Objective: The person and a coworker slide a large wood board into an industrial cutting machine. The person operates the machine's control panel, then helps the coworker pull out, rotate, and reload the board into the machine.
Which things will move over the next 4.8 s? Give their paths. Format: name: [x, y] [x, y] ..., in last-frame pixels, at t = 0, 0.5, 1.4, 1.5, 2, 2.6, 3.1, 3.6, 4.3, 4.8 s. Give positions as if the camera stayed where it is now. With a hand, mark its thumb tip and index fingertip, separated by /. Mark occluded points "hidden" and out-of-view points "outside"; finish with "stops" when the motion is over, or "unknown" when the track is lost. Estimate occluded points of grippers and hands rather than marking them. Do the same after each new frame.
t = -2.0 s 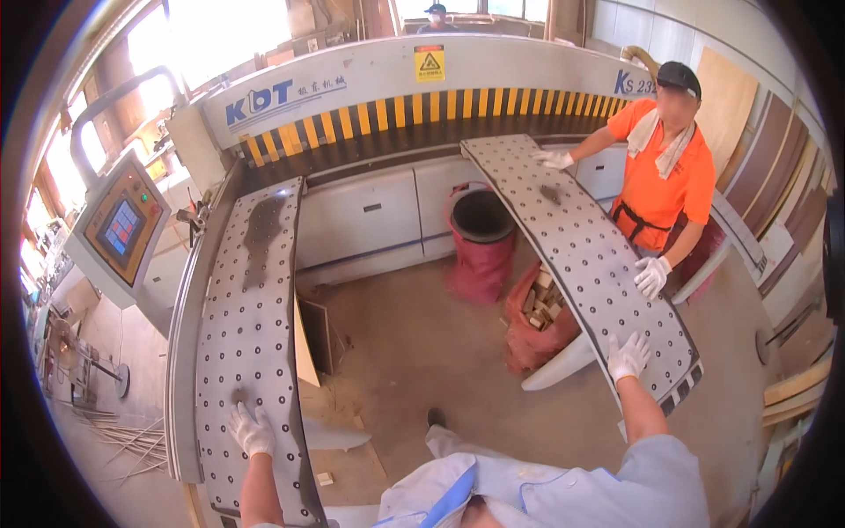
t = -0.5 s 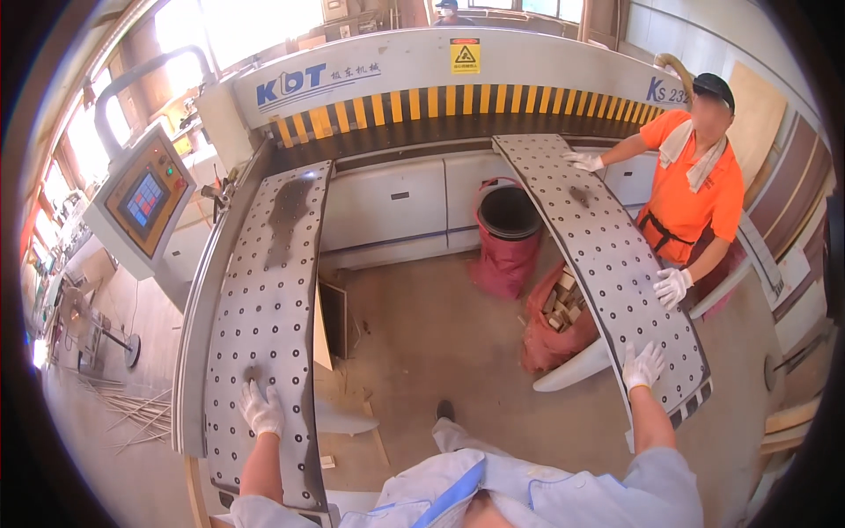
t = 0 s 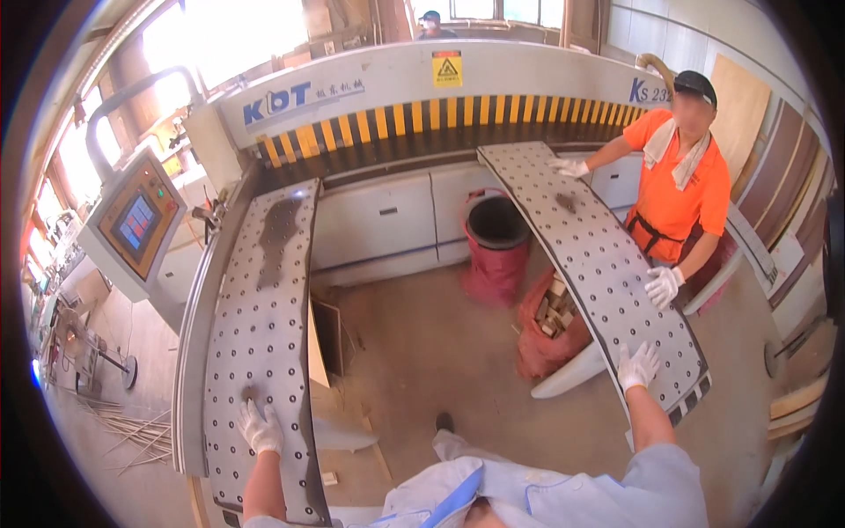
long thin wood offcut strip: hidden hidden hidden hidden hidden hidden [399, 131] [395, 180] [355, 234] hidden
left hand: [268, 409]/[249, 402] [270, 412]/[252, 405] [286, 340]/[261, 336] [286, 332]/[261, 328] [279, 316]/[256, 319] [312, 224]/[296, 213] [315, 219]/[300, 205] [334, 206]/[330, 206] [194, 306]/[198, 303] [269, 380]/[271, 378]
right hand: [625, 346]/[649, 342] [626, 346]/[650, 342] [588, 270]/[607, 261] [582, 257]/[601, 248] [549, 219]/[565, 210] [471, 175]/[490, 167] [397, 140]/[402, 125] [435, 164]/[429, 159] [406, 239]/[400, 226] [475, 329]/[471, 317]

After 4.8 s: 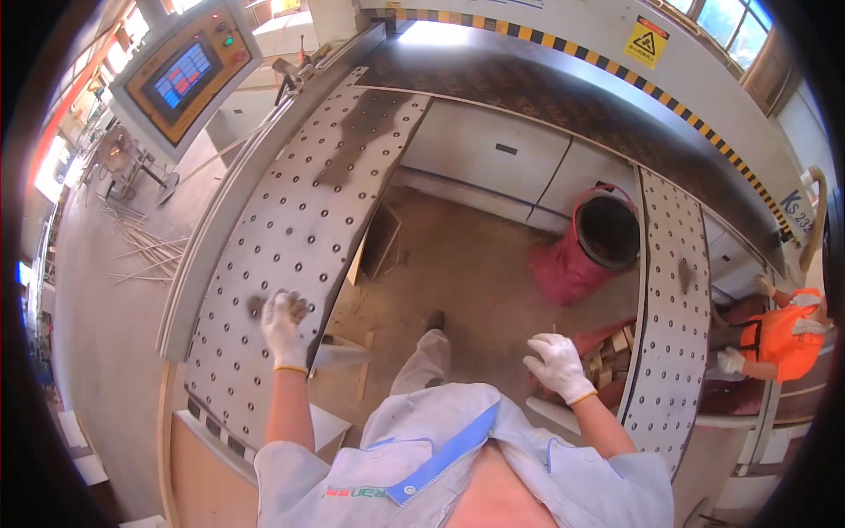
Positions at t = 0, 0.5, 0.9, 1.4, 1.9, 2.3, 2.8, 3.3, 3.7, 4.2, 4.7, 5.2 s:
large dark TRX plywood board: [588, 103] [588, 103] [509, 226] [554, 402] outside outside outside outside hidden outside outside outside
left hand: [280, 300]/[284, 294] [322, 382]/[321, 370] [289, 471]/[288, 458] [293, 509]/[289, 490] outside outside outside outside outside outside outside unknown
right hand: [527, 360]/[532, 345] [498, 335]/[496, 325] [433, 310]/[416, 313] [458, 461]/[453, 454] outside outside outside outside unknown

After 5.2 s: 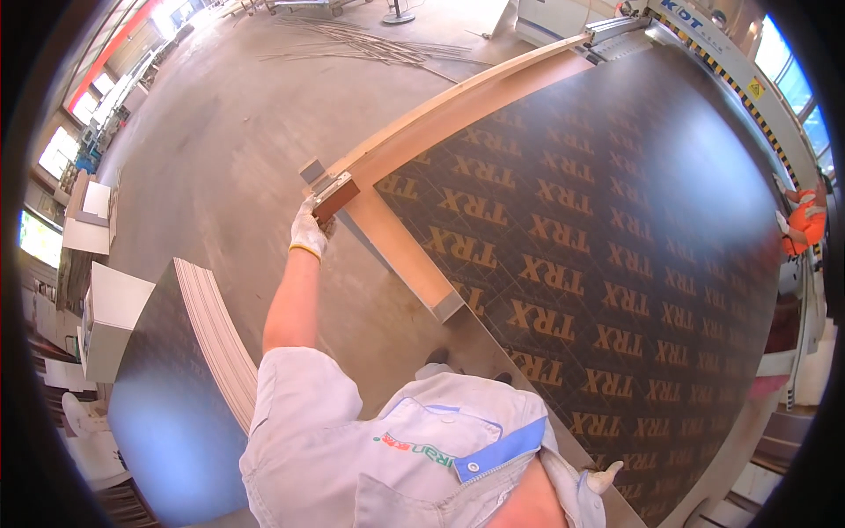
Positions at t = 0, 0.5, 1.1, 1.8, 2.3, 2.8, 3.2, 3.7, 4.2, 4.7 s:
large dark TRX plywood board: [627, 218] [624, 204] [661, 180] [627, 179] [670, 178] [734, 235] [749, 252] [748, 247] [751, 252] [745, 242]
left hand: [310, 194]/[317, 200] [324, 196]/[331, 202] [410, 249]/[370, 228] [435, 280]/[387, 225] [431, 273]/[393, 225] [486, 333]/[485, 269] [468, 312]/[486, 273] stops
right hand: [625, 460]/[614, 450] [634, 458]/[626, 450] [633, 454]/[625, 444] [635, 455]/[626, 447] [633, 450]/[625, 440] [624, 452]/[617, 444] [648, 467]/[635, 462] [647, 465]/[631, 463] [646, 465]/[629, 464] [646, 465]/[635, 458]

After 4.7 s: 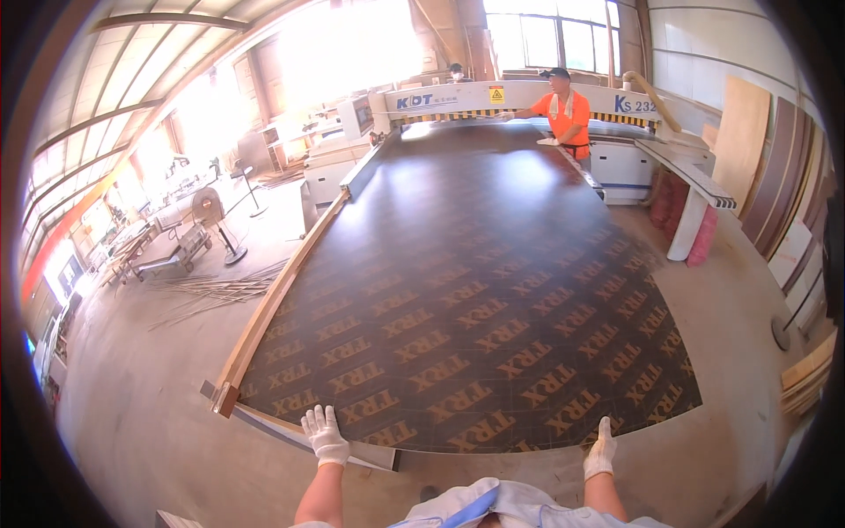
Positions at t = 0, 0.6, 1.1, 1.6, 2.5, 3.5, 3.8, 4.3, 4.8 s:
large dark TRX plywood board: [469, 231] [469, 233] [465, 236] [410, 265] [410, 268] [443, 233] stops
left hand: [338, 436]/[328, 408] [336, 435]/[327, 407] [336, 435]/[327, 407] [343, 427]/[331, 402] [344, 429]/[331, 403] [353, 432]/[335, 406] [342, 373]/[319, 357] [420, 370]/[406, 345] [307, 367]/[287, 356]
right hand: [606, 416]/[600, 422] [606, 416]/[602, 421] [605, 416]/[601, 422] [610, 412]/[606, 418] [609, 408]/[608, 410] [615, 422]/[650, 415] [565, 394]/[599, 378] [482, 377]/[513, 354] [610, 388]/[638, 383]

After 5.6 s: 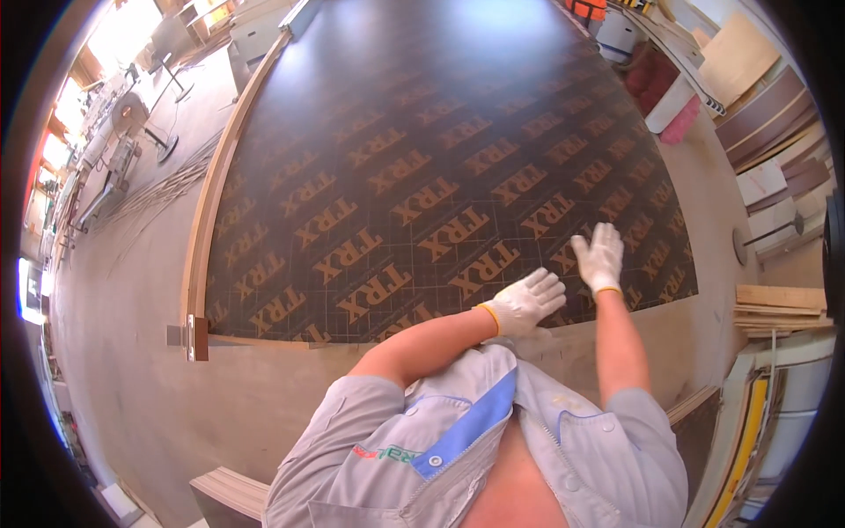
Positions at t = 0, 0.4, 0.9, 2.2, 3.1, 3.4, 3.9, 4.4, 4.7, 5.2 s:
large dark TRX plywood board: [436, 86] [436, 86] [436, 86] [593, 90] [531, 45] [519, 34] [504, 30] outside outside outside
left hand: [541, 307]/[545, 277] [283, 278]/[259, 260] [290, 289]/[262, 278] [488, 324]/[496, 298] [481, 299]/[485, 268] [474, 281]/[481, 251] [443, 223]/[461, 198] [410, 121]/[429, 104] [409, 92]/[411, 75] [373, 146]/[363, 138]
right hand: [572, 239]/[600, 222] [586, 229]/[610, 224] [381, 395]/[354, 369] [679, 257]/[693, 260] [689, 267]/[686, 283] [690, 271]/[687, 287] [688, 289]/[680, 307] [656, 248]/[654, 265] [567, 173]/[556, 192] [368, 47]/[364, 52]

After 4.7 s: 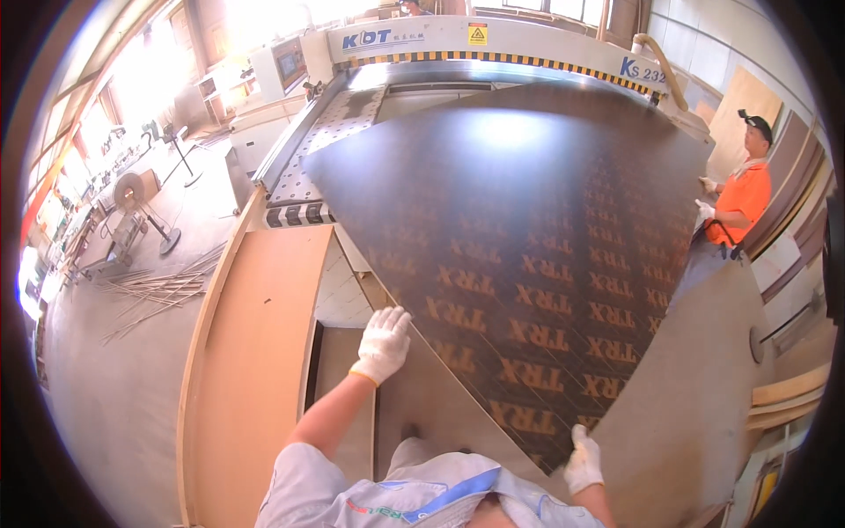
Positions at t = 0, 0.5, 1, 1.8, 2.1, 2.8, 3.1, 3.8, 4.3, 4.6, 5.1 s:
large dark TRX plywood board: [528, 198] [475, 129] [533, 110] [533, 110] [533, 110] [529, 98] [528, 97] [480, 99] [480, 98] [532, 103] [612, 126]
left hand: [405, 338]/[407, 316] [366, 393]/[354, 380] [375, 321]/[372, 301] [417, 178]/[414, 177] [418, 162]/[423, 164] [409, 152]/[415, 156] [402, 148]/[409, 153] [403, 152]/[408, 156] [414, 145]/[415, 149] [430, 145]/[423, 148] [428, 225]/[429, 233]
right hand: [580, 424]/[565, 437] [357, 238]/[353, 241] [448, 253]/[447, 257] [511, 204]/[511, 208] [514, 180]/[513, 185] [512, 149]/[507, 156] [505, 152]/[500, 158] [505, 167]/[500, 169] [498, 165]/[493, 169] [467, 132]/[465, 136] [559, 207]/[555, 209]

